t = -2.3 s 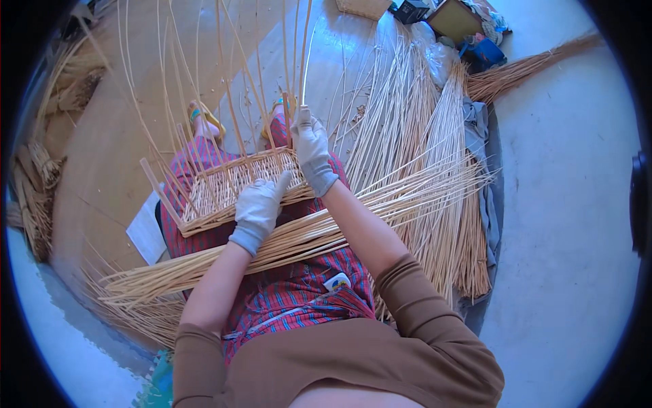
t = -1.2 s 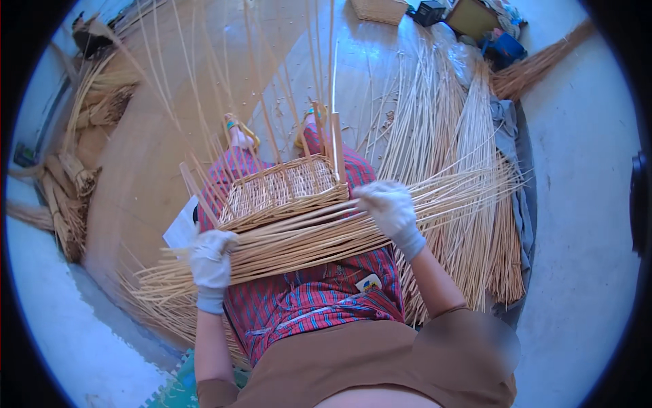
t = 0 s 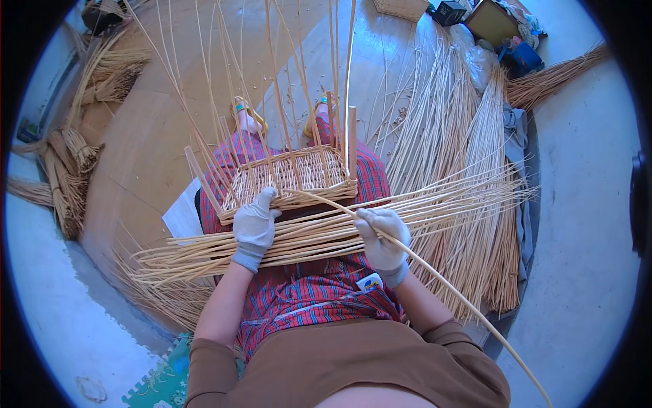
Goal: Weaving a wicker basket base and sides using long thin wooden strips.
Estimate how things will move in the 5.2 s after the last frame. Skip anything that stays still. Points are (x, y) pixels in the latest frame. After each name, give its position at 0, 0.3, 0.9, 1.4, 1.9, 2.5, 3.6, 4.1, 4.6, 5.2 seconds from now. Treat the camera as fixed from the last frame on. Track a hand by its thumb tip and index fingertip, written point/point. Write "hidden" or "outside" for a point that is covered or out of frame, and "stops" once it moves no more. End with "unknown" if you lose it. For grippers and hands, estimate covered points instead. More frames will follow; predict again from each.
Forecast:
long thin wicker strip: (418, 259) (443, 210) (457, 198) (302, 84) (472, 166) (484, 174) (435, 171) stops
long thin wicker strip: hidden hidden hidden hidden hidden hidden hidden hidden (344, 198) (419, 181)
left hand: (277, 213)/(271, 195) (280, 211)/(273, 193) (311, 186)/(311, 191) (312, 181)/(313, 195) (316, 184)/(312, 190) (322, 172)/(309, 187) (276, 204)/(279, 198) (272, 218)/(268, 199) (259, 227)/(262, 220) (250, 208)/(260, 181)
right hand: (360, 219)/(369, 219) (378, 193)/(385, 197) (380, 190)/(386, 191) (311, 129)/(305, 95) (389, 164)/(375, 169) (388, 180)/(366, 181) (298, 194)/(293, 192) (324, 221)/(331, 216) (322, 233)/(317, 214) (387, 182)/(393, 179)

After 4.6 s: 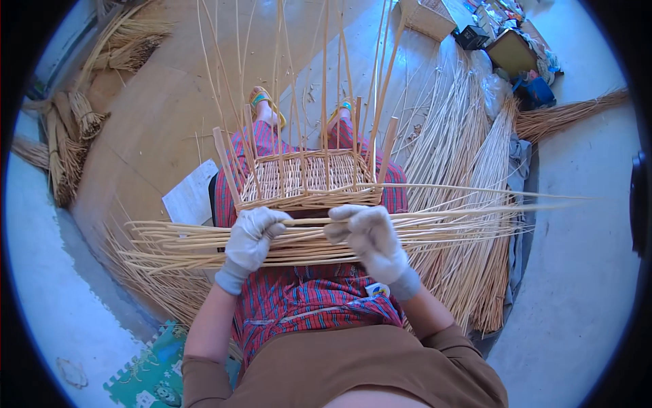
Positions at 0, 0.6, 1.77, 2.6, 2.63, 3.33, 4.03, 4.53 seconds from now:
bundle of wicker strips: (306, 246) (306, 246) (306, 246) (306, 246) (306, 246) (306, 246) (311, 273) (325, 268)
small tape measure: (377, 291) (377, 291) (377, 291) (377, 291) (377, 291) (377, 291) (376, 284) (337, 248)
long thin wicker strip: (418, 214) (456, 205) (340, 82) (478, 204) (487, 193) (396, 88) (477, 132) (477, 132)
left hand: (278, 225)/(281, 218) (264, 203)/(279, 176) (315, 193)/(313, 199) (321, 182)/(313, 196) (320, 181)/(312, 196) (363, 175)/(359, 186) (349, 272)/(334, 265) (330, 253)/(323, 252)
right hand: (348, 239)/(346, 220) (410, 196)/(415, 194) (351, 154)/(353, 136) (403, 201)/(382, 201) (398, 205)/(377, 207) (397, 120)/(402, 116) (368, 287)/(376, 282) (316, 271)/(321, 234)

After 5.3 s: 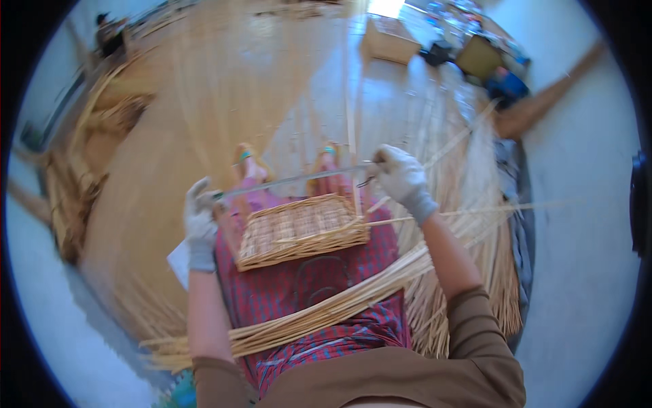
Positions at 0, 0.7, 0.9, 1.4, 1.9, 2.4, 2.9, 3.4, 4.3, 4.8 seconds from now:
small tape measure: (379, 166) (370, 170) (372, 169) (369, 164) (367, 165) (352, 306) (362, 315) stops
long thin wicker strip: (448, 148) (448, 148) (448, 148) (448, 148) (448, 148) (448, 148) (431, 192) (348, 173) (377, 112) hidden
left hand: (208, 194)/(212, 187) (200, 198)/(202, 191) (205, 199)/(205, 189) (211, 197)/(203, 182) (355, 242)/(364, 207) (351, 244)/(357, 202) (354, 237)/(356, 197) (354, 223)/(353, 198) (377, 211)/(371, 171) (289, 299)/(285, 297)
right hand: (371, 166)/(379, 160) (373, 173)/(357, 164) (377, 170)/(360, 162) (372, 165)/(360, 158) (365, 167)/(353, 159) (352, 316)/(340, 297) (396, 201)/(403, 196) (342, 258)/(338, 255) (355, 213)/(361, 210) (317, 291)/(315, 294)

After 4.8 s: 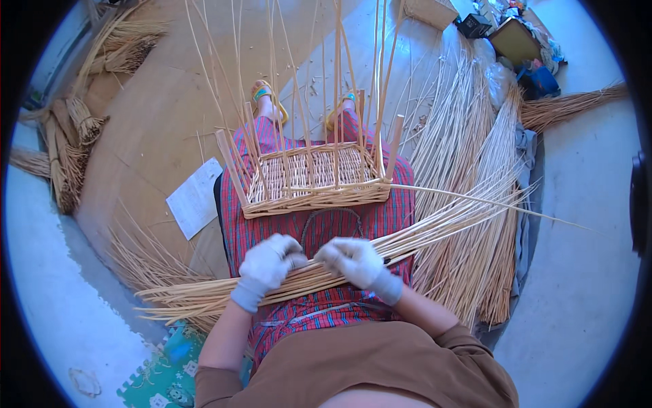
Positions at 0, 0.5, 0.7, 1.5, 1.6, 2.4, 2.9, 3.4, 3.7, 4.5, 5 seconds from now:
long thin wicker strip: (377, 243) (410, 212) (446, 195) (440, 210) (444, 207) (336, 46) (473, 131) (346, 59) (348, 70) (473, 172) (480, 180)
left hand: (296, 253)/(291, 250) (243, 226)/(246, 221) (267, 214)/(267, 201) (298, 183)/(290, 179) (298, 187)/(297, 191) (300, 187)/(298, 197) (303, 179)/(297, 189) (345, 177)/(342, 187) (340, 176)/(336, 187) (354, 200)/(352, 178) (290, 207)/(291, 178)
right hand: (329, 248)/(325, 251) (455, 209)/(446, 206) (401, 190)/(404, 186) (377, 203)/(381, 203) (376, 202)/(379, 202) (333, 137)/(335, 127) (396, 180)/(376, 188) (346, 130)/(348, 104) (380, 159)/(394, 136) (349, 130)/(342, 144) (307, 206)/(301, 170)

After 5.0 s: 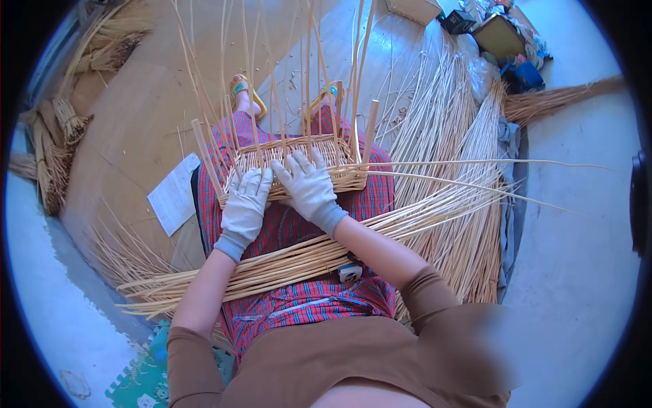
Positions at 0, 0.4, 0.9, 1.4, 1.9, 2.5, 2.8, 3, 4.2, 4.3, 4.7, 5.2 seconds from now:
partly woven wicker basket: (295, 168) (290, 169) (286, 166) (290, 170) (280, 169) (281, 168) (281, 168) (281, 168) (290, 163) (294, 163) (288, 165) (290, 167)
long thin wicker strip: hidden hidden hidden hidden hidden (268, 261) (296, 231) (313, 216) (391, 188) (404, 189) (301, 69) (350, 151)
left hand: (266, 199)/(267, 169) (267, 194)/(270, 170) (312, 184)/(314, 162) (289, 186)/(294, 171) (274, 203)/(276, 181) (226, 261)/(221, 258) (234, 243)/(226, 241) (227, 237)/(228, 232) (233, 185)/(229, 180) (251, 179)/(257, 185) (260, 183)/(264, 189) (263, 180)/(265, 185)
right hand: (284, 197)/(277, 161) (282, 191)/(283, 162) (305, 136)/(305, 143) (284, 145)/(290, 134) (293, 198)/(292, 175) (299, 264)/(295, 253) (282, 264)/(272, 231) (328, 223)/(319, 220) (347, 189)/(354, 187) (346, 187)/(353, 187) (291, 132)/(289, 110) (343, 159)/(326, 168)

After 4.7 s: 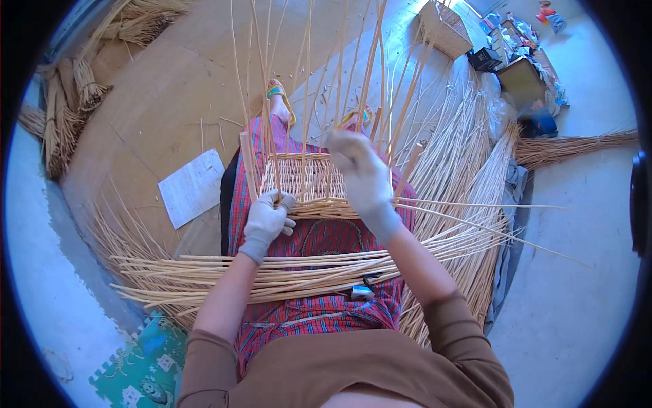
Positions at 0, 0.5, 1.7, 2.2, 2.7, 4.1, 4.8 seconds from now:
partly woven wicker basket: (324, 185) (325, 187) (332, 186) (332, 190) (325, 187) (342, 180) (338, 178)
long thin wicker strip: (362, 97) (388, 185) (473, 204) (494, 208) (439, 162) (471, 164) (471, 164)
long thin wicker strip: hidden hidden hidden hidden hidden (342, 356) (359, 232)
left hand: (293, 196)/(294, 202) (296, 194)/(296, 199) (347, 177)/(326, 164) (375, 193)/(373, 192) (379, 207)/(376, 190) (257, 210)/(256, 195) (239, 159)/(257, 190)
right hand: (340, 155)/(345, 134) (383, 191)/(364, 196) (411, 200)/(403, 194) (459, 198)/(466, 197) (419, 184)/(423, 182) (232, 282)/(225, 266) (333, 233)/(333, 231)

